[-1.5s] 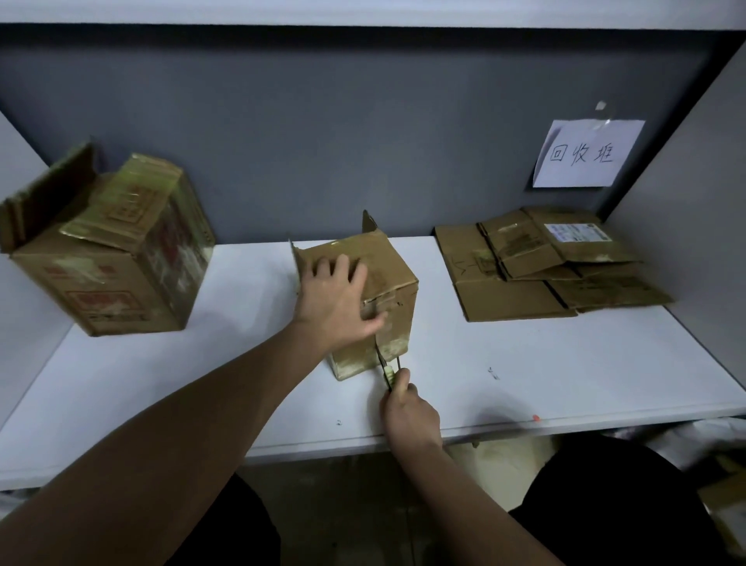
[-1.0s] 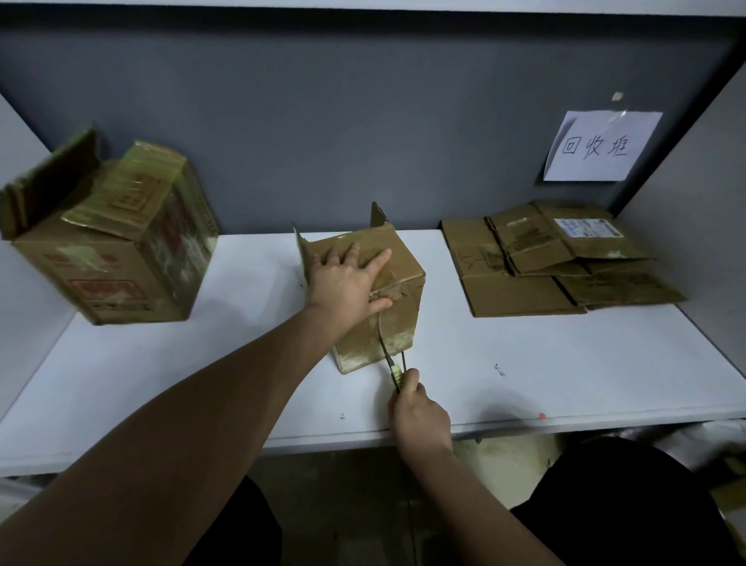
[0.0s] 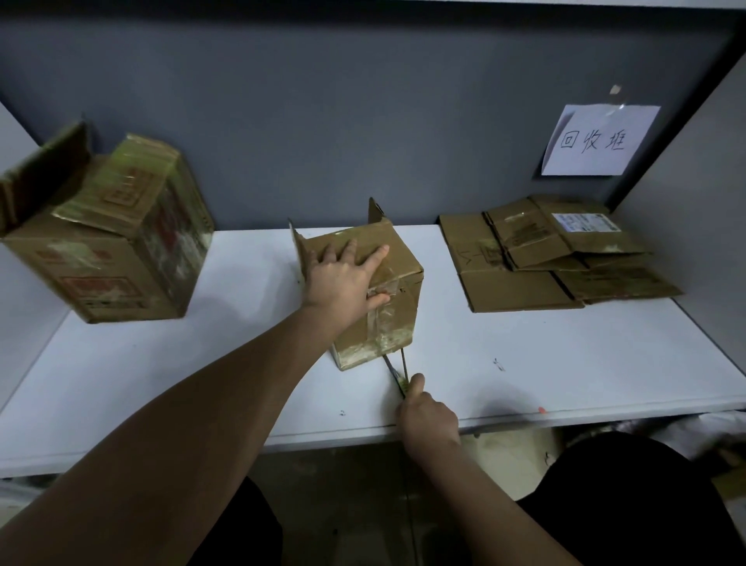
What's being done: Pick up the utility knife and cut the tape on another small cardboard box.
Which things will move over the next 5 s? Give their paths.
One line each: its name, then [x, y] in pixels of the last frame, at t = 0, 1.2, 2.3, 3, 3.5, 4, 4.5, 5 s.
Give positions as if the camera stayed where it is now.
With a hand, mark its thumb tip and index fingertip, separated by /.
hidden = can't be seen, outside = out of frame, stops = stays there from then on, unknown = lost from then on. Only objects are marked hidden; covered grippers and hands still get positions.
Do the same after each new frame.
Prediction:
small plain cardboard box: [372, 294] [383, 335] [382, 334] [379, 335] [368, 323] [356, 311] [337, 327] [338, 326]
yellow-green and black utility knife: [403, 384] [407, 435] [400, 436] [403, 441] [430, 447] [470, 345] [437, 312] [461, 341]
left hand: [391, 289]/[385, 236] [403, 337]/[404, 277] [403, 339]/[404, 279] [403, 338]/[404, 278] [391, 320]/[387, 260] [321, 266]/[316, 276] [361, 328]/[346, 221] [380, 347]/[396, 245]
right hand: [410, 395]/[416, 372] [402, 450]/[412, 434] [407, 454]/[414, 428] [408, 460]/[418, 430] [423, 458]/[438, 444] [437, 330]/[449, 331] [411, 290]/[419, 299] [456, 311]/[436, 315]

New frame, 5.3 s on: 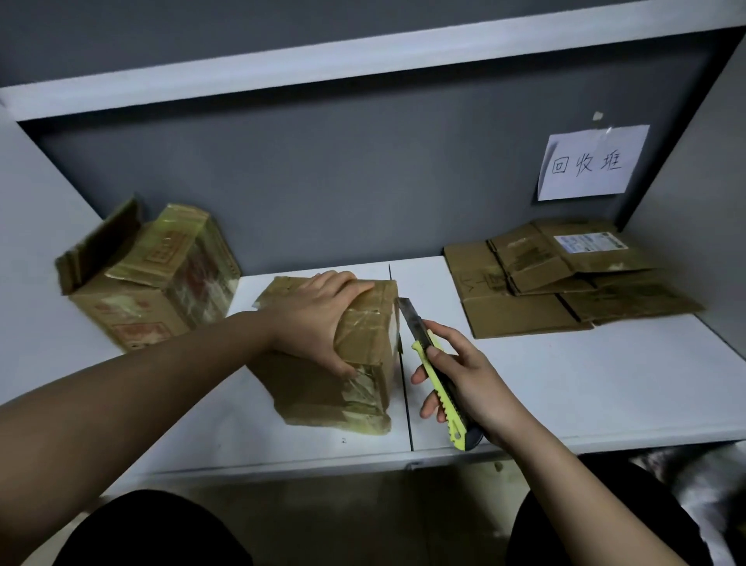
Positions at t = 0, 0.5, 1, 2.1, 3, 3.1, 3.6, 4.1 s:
yellow-green and black utility knife: [437, 373] [444, 382] [447, 393] [422, 389] [57, 382] [90, 401] [194, 416] hidden
left hand: [360, 375]/[374, 277] [359, 383]/[375, 284] [355, 374]/[374, 287] [354, 362]/[355, 323] [143, 369]/[131, 370] [151, 398]/[139, 398] [219, 428]/[213, 425] [234, 364]/[230, 349]
right hand: [427, 346]/[417, 321] [434, 354]/[415, 331] [439, 365]/[416, 341] [429, 375]/[435, 362] [139, 343]/[157, 327] [152, 382]/[167, 363] [234, 415]/[235, 417] [235, 316]/[225, 315]

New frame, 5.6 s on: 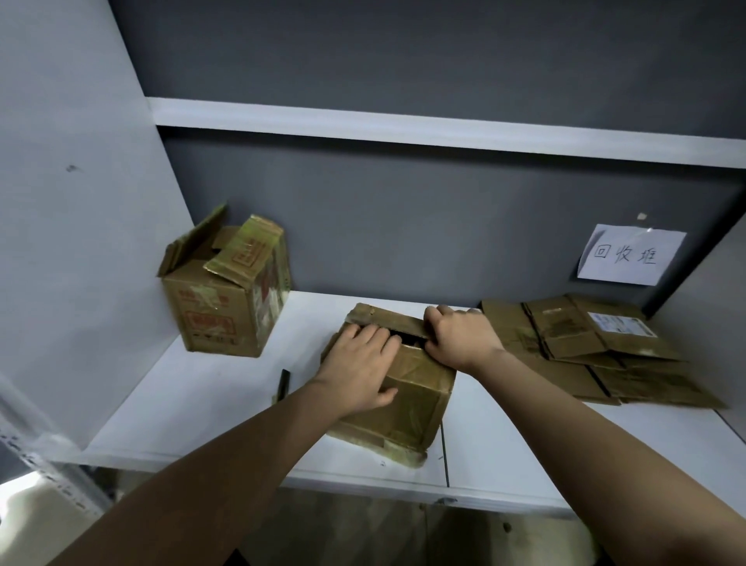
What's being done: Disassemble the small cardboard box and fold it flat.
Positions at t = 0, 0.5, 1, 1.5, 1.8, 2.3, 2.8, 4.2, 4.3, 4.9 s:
small plain cardboard box: [394, 379] [392, 379] [402, 361] [416, 344] [423, 339] [409, 335] [382, 355] [415, 364] [413, 364] [415, 337]
left hand: [401, 383]/[400, 333] [401, 378]/[401, 334] [403, 398]/[401, 329] [392, 375]/[403, 354] [361, 338]/[381, 340] [368, 327]/[377, 333] [337, 334]/[364, 320] [346, 264]/[354, 294] [353, 262]/[364, 290] [364, 305]/[369, 309]
right hand: [425, 334]/[431, 318] [398, 325]/[391, 309] [419, 281]/[427, 288] [450, 269]/[457, 278] [489, 289]/[489, 303] [426, 329]/[415, 322] [437, 348]/[441, 323] [475, 313]/[478, 315] [472, 296]/[487, 299] [463, 249]/[493, 193]

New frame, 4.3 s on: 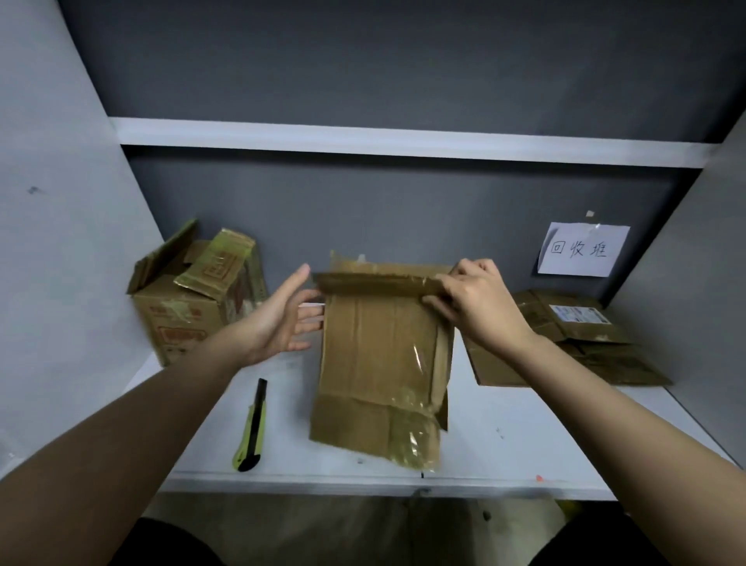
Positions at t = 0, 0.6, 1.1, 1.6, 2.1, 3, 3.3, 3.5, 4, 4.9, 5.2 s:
small plain cardboard box: [382, 362] [382, 336] [377, 341] [375, 350] [370, 349] [507, 342] [550, 341] [551, 340] [546, 347] [541, 322] [541, 322]
left hand: [315, 268]/[331, 294] [328, 308]/[334, 312] [313, 312]/[315, 316] [324, 331]/[325, 328] [303, 327]/[308, 332] [455, 341]/[445, 339] [518, 333]/[500, 308] [526, 334]/[517, 318] [530, 341]/[519, 327] [541, 309]/[530, 312] [482, 275]/[473, 273]
right hand: [427, 293]/[441, 296] [414, 250]/[437, 199] [443, 323]/[453, 317] [436, 332]/[478, 305] [444, 345]/[445, 348] [592, 341]/[604, 323] [635, 325]/[633, 309] [630, 320]/[627, 307] [571, 335]/[574, 326] [583, 301]/[585, 311] [555, 279]/[555, 285]

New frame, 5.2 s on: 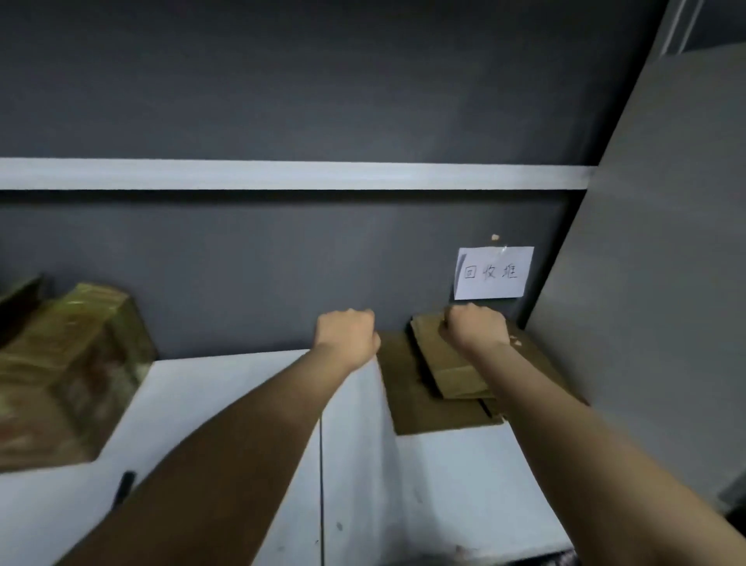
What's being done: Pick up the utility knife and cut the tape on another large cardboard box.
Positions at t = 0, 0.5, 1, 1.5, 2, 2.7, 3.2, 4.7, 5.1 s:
large cardboard box with red print: [68, 373] [68, 373] [124, 374] [156, 375] [240, 345] [301, 438] [297, 446] [314, 449] [292, 442]
left hand: [370, 324]/[363, 321] [29, 421]/[24, 399] outside outside [77, 388]/[41, 363] [118, 548]/[123, 521] [123, 489]/[111, 469] [107, 504]/[97, 499] [126, 494]/[117, 483]
right hand: [450, 319]/[452, 324] [201, 345]/[209, 352] [7, 388]/[48, 362] [83, 342]/[94, 344] [174, 349]/[191, 346] [269, 450]/[294, 406] [140, 368]/[155, 366] [241, 319]/[250, 308] [173, 481]/[200, 455]

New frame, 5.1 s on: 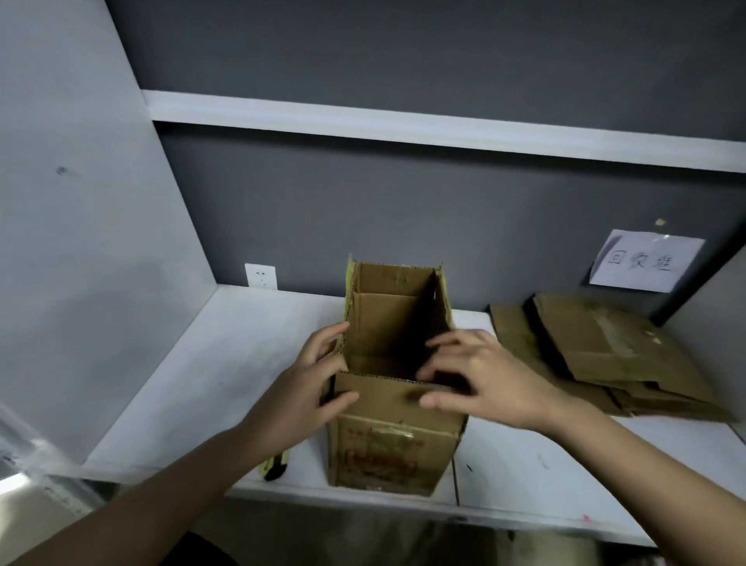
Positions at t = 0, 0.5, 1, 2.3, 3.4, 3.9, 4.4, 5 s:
yellow-green and black utility knife: [275, 463] [275, 463] [275, 463] [278, 424] [481, 315] [423, 318] [415, 316] [427, 316]
large cardboard box with red print: [394, 385] [395, 389] [393, 376] [364, 376] [374, 379] [382, 383] [386, 386] [389, 388]
left hand: [360, 394]/[350, 384] [369, 269]/[360, 264] [376, 292]/[337, 252] [287, 448]/[273, 436] [340, 323]/[327, 303] [334, 317]/[359, 301] [333, 318]/[361, 305] [339, 318]/[368, 307]
right hand: [421, 393]/[419, 378] [445, 267]/[452, 254] [436, 324]/[457, 306] [377, 318]/[382, 305] [439, 280]/[436, 279] [403, 306]/[388, 305] [394, 313]/[385, 315] [406, 314]/[395, 316]

